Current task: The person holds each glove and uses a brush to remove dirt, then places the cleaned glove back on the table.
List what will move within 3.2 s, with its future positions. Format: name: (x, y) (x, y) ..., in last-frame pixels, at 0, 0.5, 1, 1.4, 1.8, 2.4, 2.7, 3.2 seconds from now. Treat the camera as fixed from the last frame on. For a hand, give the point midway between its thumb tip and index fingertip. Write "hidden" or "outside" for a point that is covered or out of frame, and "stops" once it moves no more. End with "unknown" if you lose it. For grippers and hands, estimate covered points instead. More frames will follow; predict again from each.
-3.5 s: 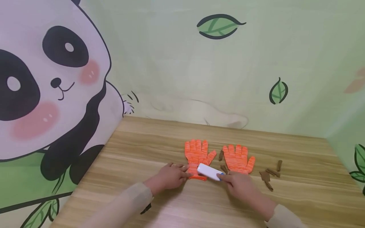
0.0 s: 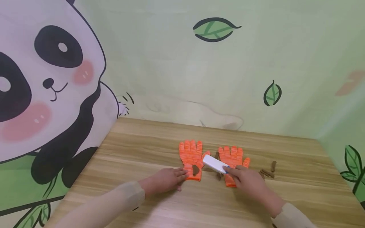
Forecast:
white brush with blue handle: (217, 165) (221, 173) (209, 172) (199, 167) (221, 174) (223, 175) (258, 165) hidden
flat brown dirt piece: (196, 170) (196, 170) (197, 174) (200, 173) (204, 172) (214, 175) (219, 177) (219, 177)
right hand: (219, 168) (222, 172) (212, 172) (206, 168) (223, 173) (227, 177) (258, 171) unknown

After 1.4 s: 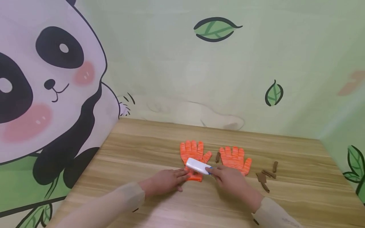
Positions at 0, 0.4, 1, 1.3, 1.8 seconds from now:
white brush with blue handle: (200, 167) (223, 174) (225, 176) (260, 165) hidden
flat brown dirt piece: (202, 173) (205, 172) (216, 175) (221, 177) (221, 177)
right hand: (207, 169) (225, 174) (228, 177) (260, 171) unknown

